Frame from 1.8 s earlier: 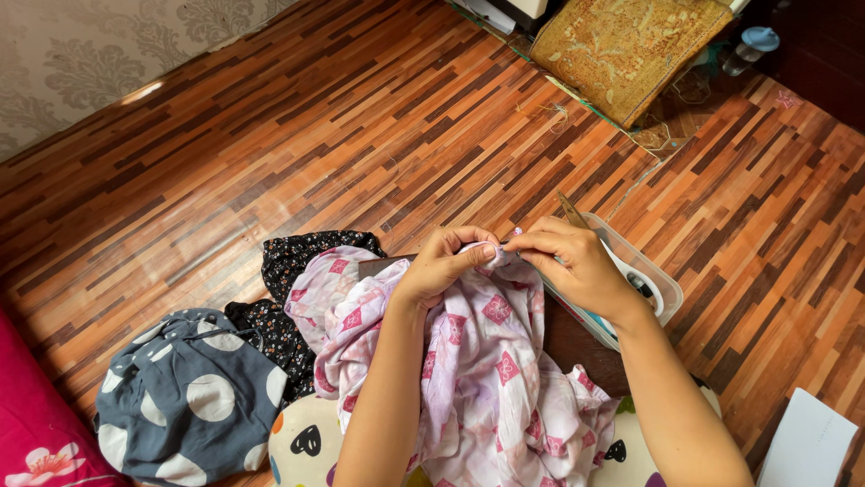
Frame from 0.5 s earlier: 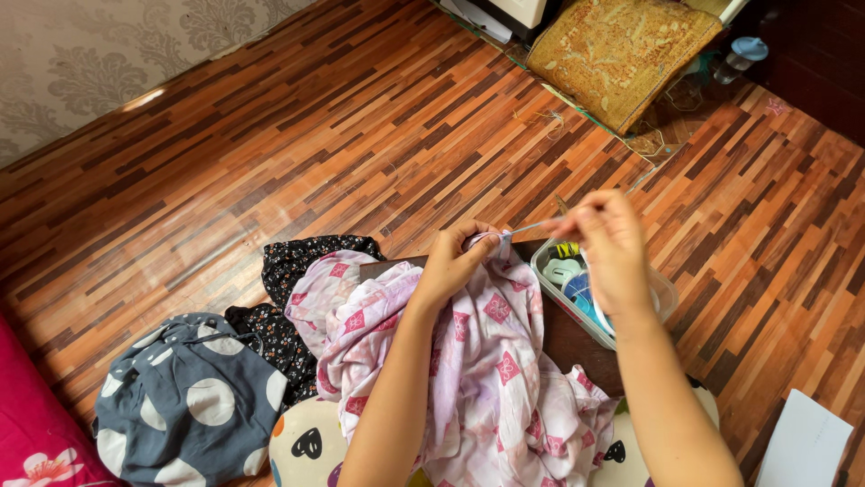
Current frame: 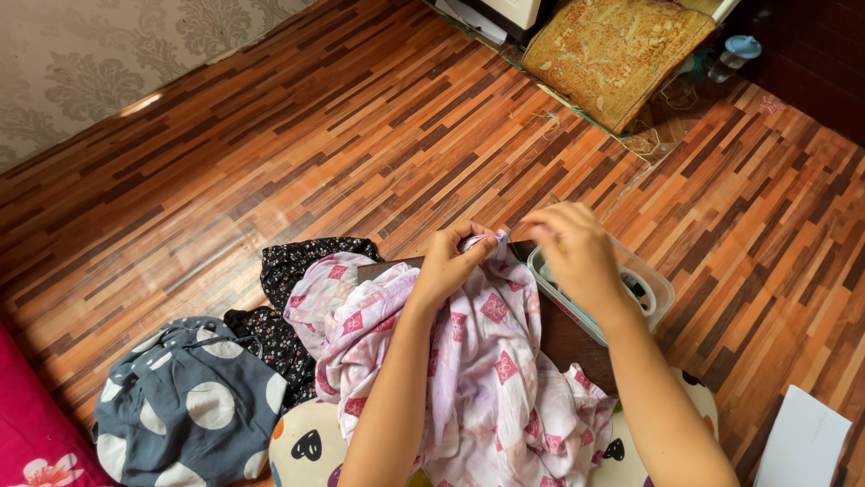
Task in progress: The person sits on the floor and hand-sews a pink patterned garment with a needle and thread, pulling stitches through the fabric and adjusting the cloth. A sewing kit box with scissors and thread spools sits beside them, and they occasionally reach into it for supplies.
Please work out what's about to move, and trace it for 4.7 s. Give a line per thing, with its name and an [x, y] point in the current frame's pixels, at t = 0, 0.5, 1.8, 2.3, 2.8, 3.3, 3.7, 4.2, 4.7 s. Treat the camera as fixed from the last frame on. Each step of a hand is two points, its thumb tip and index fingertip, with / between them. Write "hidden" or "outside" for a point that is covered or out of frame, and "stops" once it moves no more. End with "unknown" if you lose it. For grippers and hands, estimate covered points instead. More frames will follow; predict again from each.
sewing needle with blue thread: [530, 225] [555, 213] [562, 213] [542, 236] hidden hidden hidden hidden hidden
right hand: [539, 227]/[533, 221] [560, 204]/[553, 207] [565, 217]/[562, 219] [548, 243]/[543, 238] [521, 241]/[526, 237] [533, 242]/[538, 239] [531, 242]/[534, 238] [527, 245]/[520, 230] [519, 250]/[517, 240]

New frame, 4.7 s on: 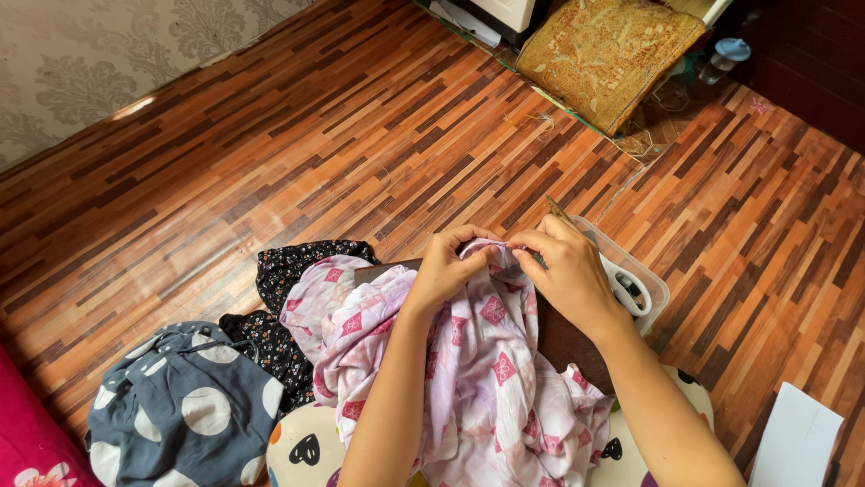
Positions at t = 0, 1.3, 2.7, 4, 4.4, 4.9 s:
sewing needle with blue thread: hidden [506, 246] hidden hidden [543, 225] [652, 200]
left hand: [496, 250]/[500, 244] [497, 250]/[501, 250] [493, 245]/[497, 244] [496, 247]/[498, 247] [493, 243]/[495, 245] [479, 233]/[481, 237]
right hand: [516, 252]/[514, 242] [519, 254]/[516, 247] [503, 250]/[501, 239] [516, 241]/[509, 229] [547, 219]/[542, 219] [651, 212]/[647, 213]

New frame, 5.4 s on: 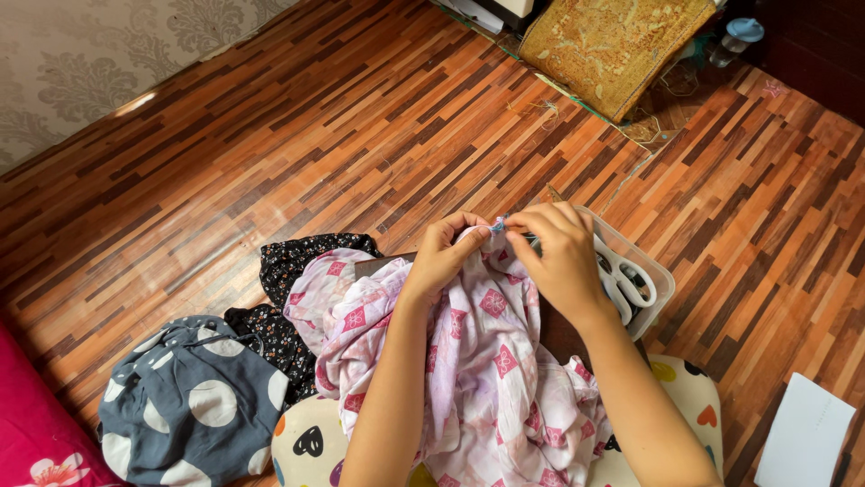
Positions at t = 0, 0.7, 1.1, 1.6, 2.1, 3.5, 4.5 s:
sewing needle with blue thread: [506, 225] [563, 207] [502, 205] [492, 208] [483, 210] [476, 223] [481, 230]
left hand: [486, 229]/[488, 232] [482, 225]/[485, 228] [481, 228]/[489, 227] [460, 218]/[463, 222] [461, 225]/[461, 226] [467, 232]/[467, 231] [469, 238]/[468, 233]
right hand: [508, 234]/[512, 224] [573, 210]/[567, 209] [511, 218]/[505, 206] [487, 211]/[490, 218] [495, 210]/[489, 203] [498, 238]/[484, 221] [495, 235]/[491, 227]

